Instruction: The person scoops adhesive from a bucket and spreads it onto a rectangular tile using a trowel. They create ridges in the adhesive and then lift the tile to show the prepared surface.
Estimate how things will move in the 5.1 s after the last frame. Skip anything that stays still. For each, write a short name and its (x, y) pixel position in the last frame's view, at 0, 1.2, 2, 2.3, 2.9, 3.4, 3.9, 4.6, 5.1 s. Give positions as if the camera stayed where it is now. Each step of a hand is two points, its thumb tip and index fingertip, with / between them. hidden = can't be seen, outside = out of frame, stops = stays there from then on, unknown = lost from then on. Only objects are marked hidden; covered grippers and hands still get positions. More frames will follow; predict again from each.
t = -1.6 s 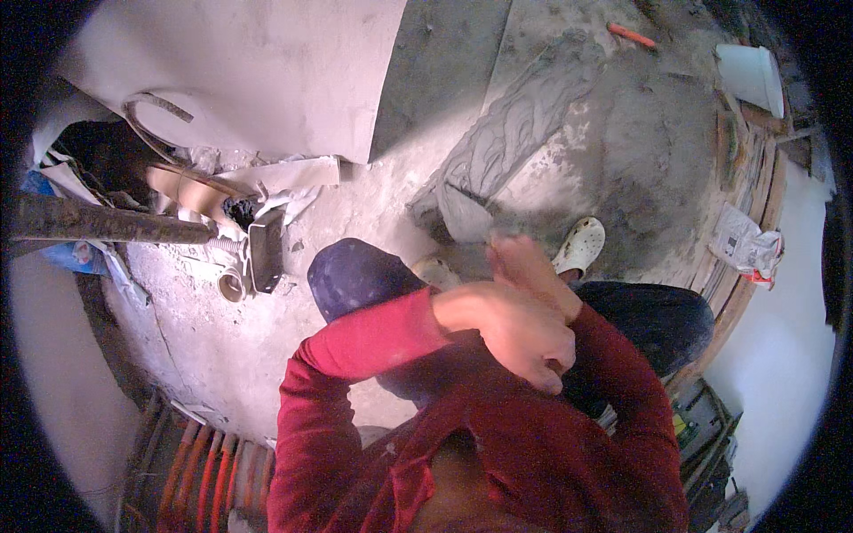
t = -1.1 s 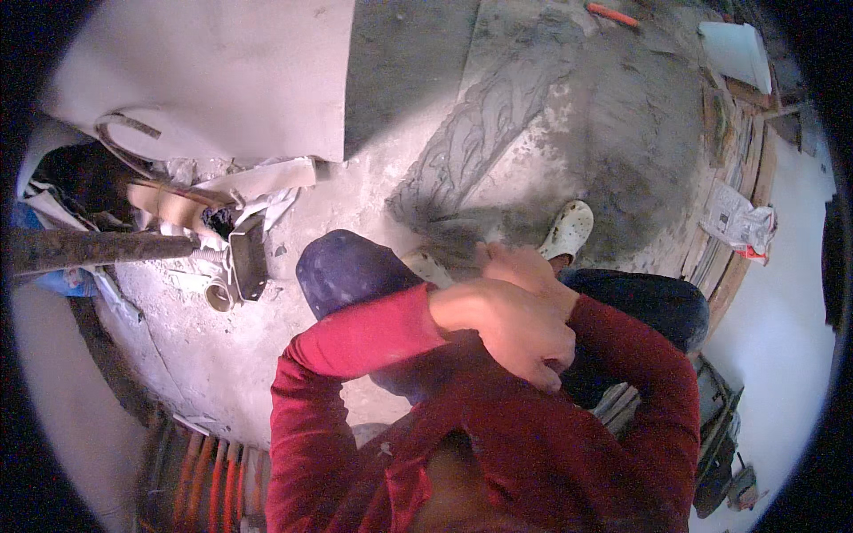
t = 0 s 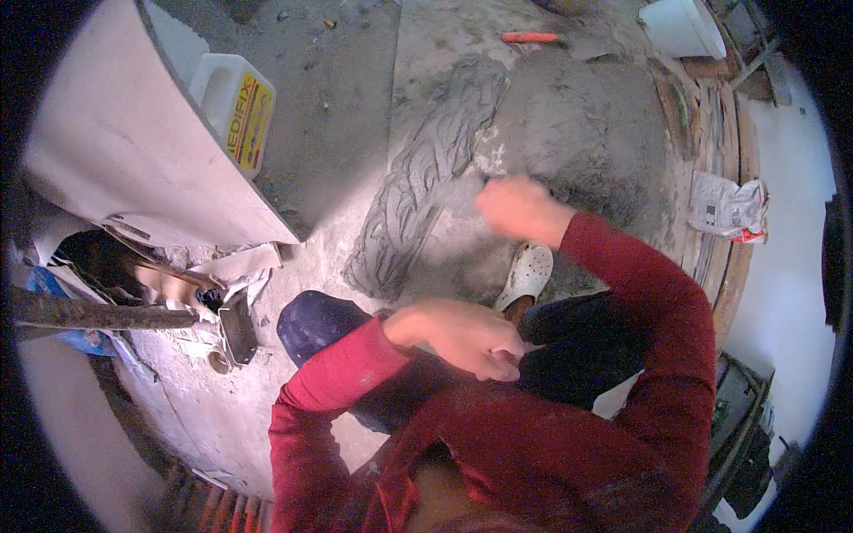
pointed steel trowel with yellow-black handle: (465, 197) (525, 86) (550, 82) (530, 94) (570, 88) (498, 47) (539, 82) (649, 189) (536, 92)
left hand: (509, 383)/(493, 369) (528, 338)/(511, 335) (519, 335)/(507, 329) (509, 337)/(507, 331) (489, 289)/(477, 290) (486, 304)/(483, 306) (483, 298)/(479, 299) (467, 292)/(466, 292) (332, 267)/(336, 259)
right hand: (505, 215)/(504, 211) (527, 79)/(533, 75) (565, 78)/(561, 76) (550, 91)/(549, 87) (574, 115)/(572, 104) (510, 68)/(505, 59) (544, 97)/(539, 87) (633, 211)/(635, 209) (524, 107)/(525, 114)

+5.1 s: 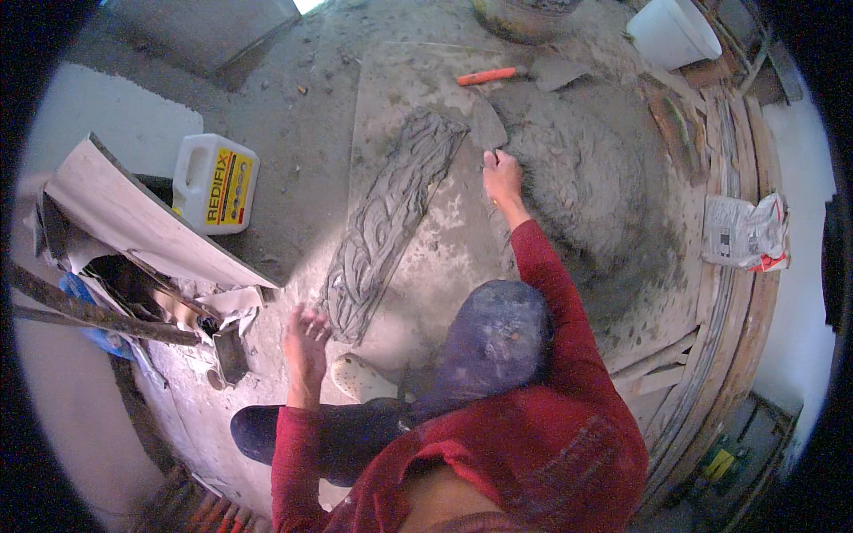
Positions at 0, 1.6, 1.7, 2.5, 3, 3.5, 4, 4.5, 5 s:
pointed steel trowel with yellow-black handle: (489, 133) (583, 268) (580, 265) (570, 271) (570, 271) hidden hidden hidden hidden
long rectangular tile coated with grey adhesive: (391, 220) (397, 226) (394, 226) (374, 242) (332, 214) (342, 206) (345, 208) (270, 107) hidden
left hand: (294, 311)/(304, 304) (303, 331)/(323, 332) (303, 331)/(322, 332) (237, 350)/(259, 309) (210, 294)/(173, 262) (171, 294)/(193, 254) (205, 314)/(217, 289) (91, 394)/(91, 359) unknown
right hand: (486, 151)/(492, 157) (577, 274)/(590, 265) (562, 277)/(572, 266) (456, 212)/(459, 199) (457, 154)/(445, 152) (459, 123)/(439, 115) (477, 115)/(458, 104) unknown

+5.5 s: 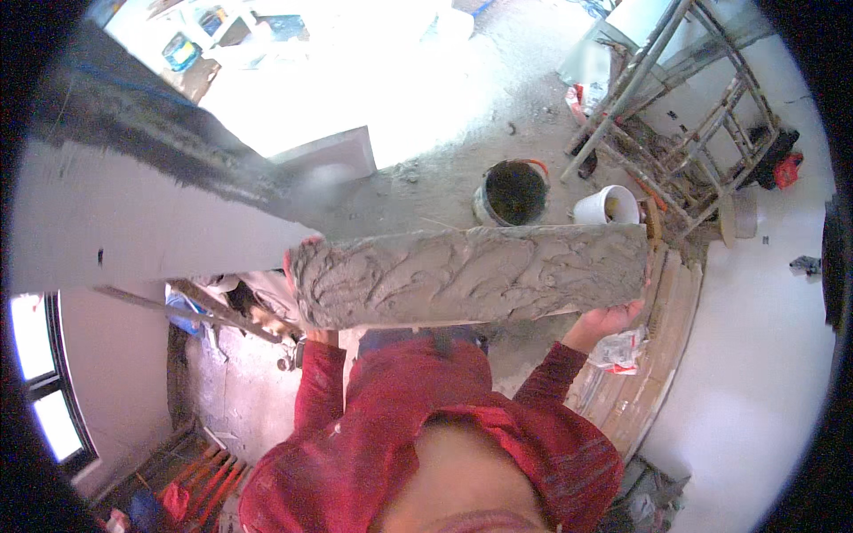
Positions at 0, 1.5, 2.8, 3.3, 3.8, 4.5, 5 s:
long rectangular tile coated with grey adhesive: (469, 276) (239, 43) (111, 59) (113, 53) (114, 62) (133, 27) (141, 41)
left hand: (285, 259)/(305, 238) (218, 132)/(204, 136) (83, 129)/(80, 134) (87, 129)/(81, 122) (99, 125)/(88, 131) (88, 107)/(86, 106) (98, 91)/(101, 82)
right hand: (643, 296)/(648, 272) (231, 7)/(218, 10) (147, 8)/(137, 13) (142, 9)/(135, 12) (139, 15)/(132, 18) outside (179, 10)/(188, 1)

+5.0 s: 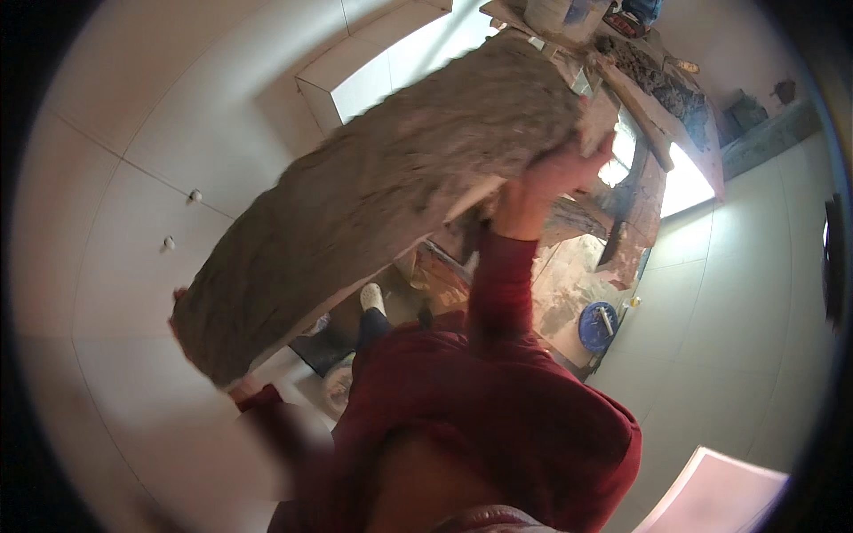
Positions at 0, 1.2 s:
long rectangular tile coated with grey adhesive: (380, 200) (422, 175)
left hand: (183, 336)/(178, 304) (294, 146)/(315, 138)
right hand: (600, 141)/(596, 116) (672, 251)/(638, 220)

